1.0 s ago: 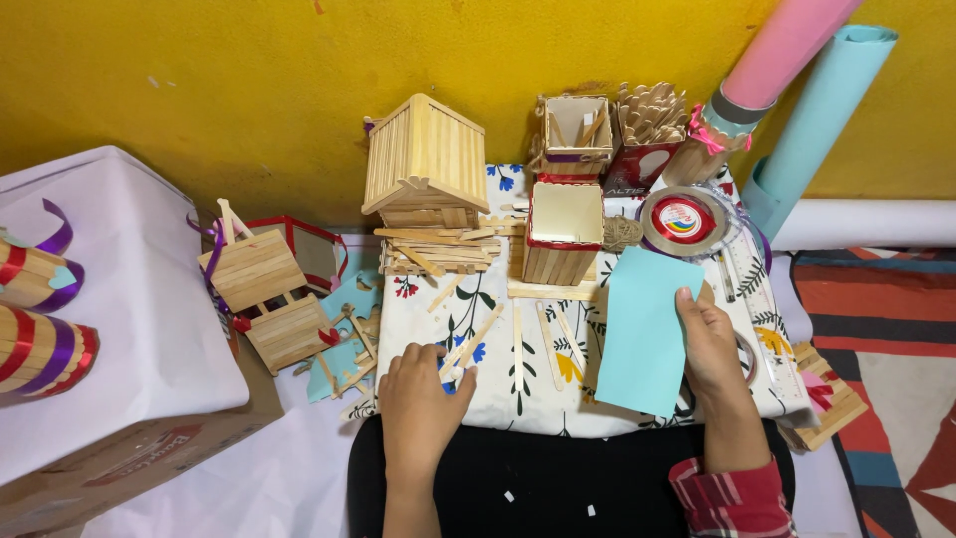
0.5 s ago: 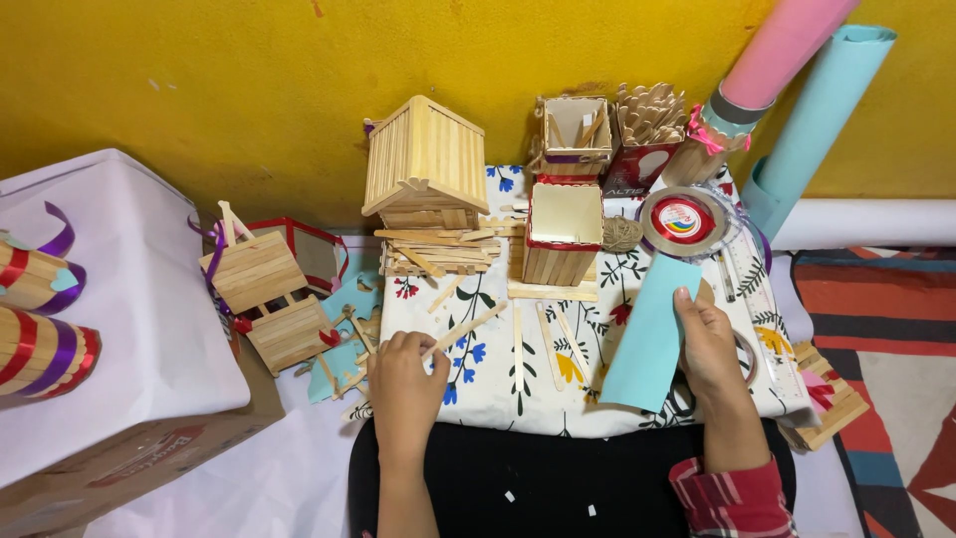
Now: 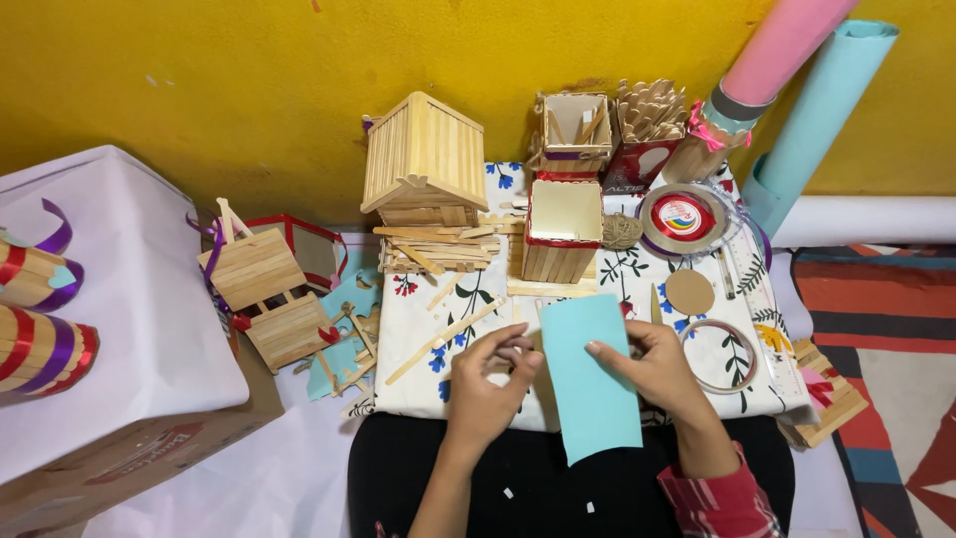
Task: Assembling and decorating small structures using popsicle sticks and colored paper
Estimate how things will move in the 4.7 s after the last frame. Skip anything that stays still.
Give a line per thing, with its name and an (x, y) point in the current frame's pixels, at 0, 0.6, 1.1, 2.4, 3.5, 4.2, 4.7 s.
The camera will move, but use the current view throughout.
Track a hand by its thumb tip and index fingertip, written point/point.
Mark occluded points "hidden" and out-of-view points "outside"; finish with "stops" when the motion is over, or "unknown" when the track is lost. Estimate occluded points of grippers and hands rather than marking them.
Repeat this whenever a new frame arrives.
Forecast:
light blue paper sheet: (590, 377) (572, 419) (586, 392) (549, 425) (534, 354) (513, 346) (511, 336)
left hand: (535, 355)/(520, 331) (532, 360)/(533, 331) (535, 372)/(532, 347) (543, 378)/(540, 372) (559, 365)/(524, 338) (544, 356)/(515, 332) (549, 352)/(544, 357)
right hand: (596, 351)/(599, 349) (599, 362)/(588, 344) (601, 335)/(607, 289) (583, 384)/(576, 375) (599, 337)/(592, 329) (569, 355)/(567, 353) (569, 357)/(566, 363)

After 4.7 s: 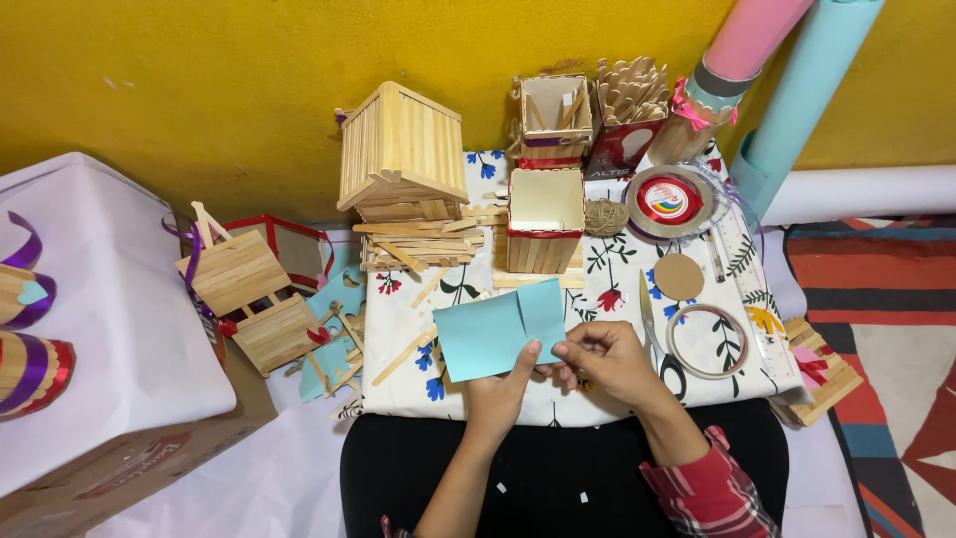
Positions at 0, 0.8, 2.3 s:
light blue paper sheet: (499, 330) (530, 401) (539, 428)
left hand: (537, 346)/(533, 350) (466, 363)/(497, 330) (544, 366)/(539, 364)
right hand: (559, 349)/(557, 354) (564, 366)/(573, 376) (556, 375)/(557, 377)

